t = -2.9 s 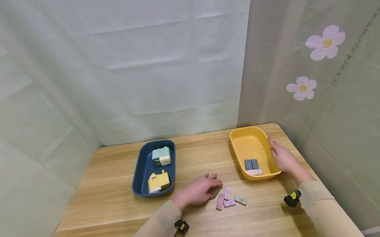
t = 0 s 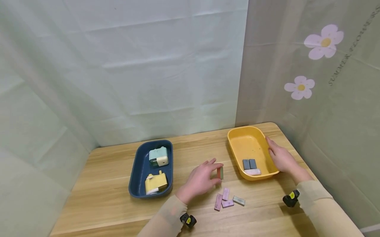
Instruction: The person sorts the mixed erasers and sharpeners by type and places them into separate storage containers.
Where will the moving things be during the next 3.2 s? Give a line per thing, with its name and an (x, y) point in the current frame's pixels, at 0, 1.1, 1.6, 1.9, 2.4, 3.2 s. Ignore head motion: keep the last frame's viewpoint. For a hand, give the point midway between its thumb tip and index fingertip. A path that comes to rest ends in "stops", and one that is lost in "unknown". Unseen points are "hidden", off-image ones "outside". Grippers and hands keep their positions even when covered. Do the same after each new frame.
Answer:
brown and green eraser: (220, 173) (224, 170) (227, 168) (230, 167) (235, 165) (240, 155)
left hand: (216, 173) (219, 170) (224, 168) (226, 167) (231, 165) (237, 155)

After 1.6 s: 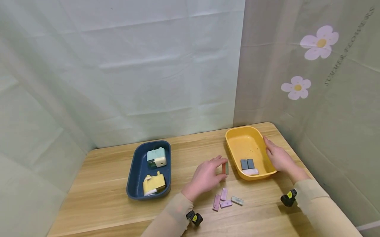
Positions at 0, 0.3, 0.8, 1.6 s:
brown and green eraser: (226, 168) (228, 167) (233, 165) (238, 155)
left hand: (222, 168) (225, 167) (229, 165) (235, 155)

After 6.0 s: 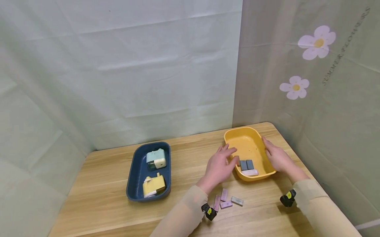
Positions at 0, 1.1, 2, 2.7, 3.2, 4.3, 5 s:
long pink eraser: (217, 203) (217, 203) (217, 203) (217, 203) (217, 203) (214, 201) (214, 195)
left hand: (231, 153) (217, 165) (217, 196) (213, 206) (213, 204) (210, 203) (209, 196)

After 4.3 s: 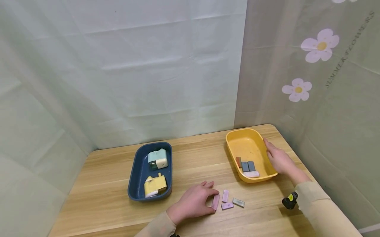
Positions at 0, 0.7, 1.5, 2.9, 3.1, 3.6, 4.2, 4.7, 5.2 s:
long pink eraser: (216, 202) (215, 196) (216, 189) (221, 179) (222, 177) (226, 172) (231, 167) (234, 165) (239, 161)
left hand: (212, 204) (210, 197) (211, 190) (216, 180) (218, 178) (221, 172) (227, 167) (229, 166) (233, 161)

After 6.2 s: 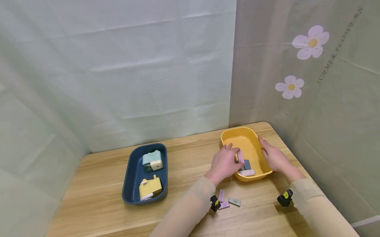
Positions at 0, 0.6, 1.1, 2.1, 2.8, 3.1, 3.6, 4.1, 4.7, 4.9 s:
left hand: (235, 158) (233, 154) (234, 153) (236, 150) (223, 161) (216, 170) (210, 188) (212, 193) (216, 194) (216, 194)

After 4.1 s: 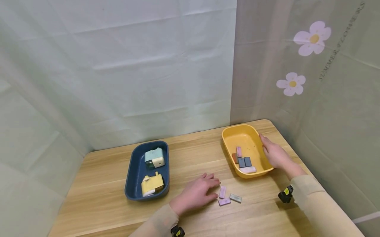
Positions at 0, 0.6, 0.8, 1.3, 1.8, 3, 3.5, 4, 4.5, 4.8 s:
pale lilac eraser: (223, 192) (223, 192) (223, 192) (223, 192) (223, 192) (223, 191) (222, 189) (223, 184) (223, 181) (223, 178)
left hand: (213, 190) (217, 191) (217, 191) (219, 190) (219, 191) (219, 192) (218, 190) (219, 185) (218, 182) (219, 179)

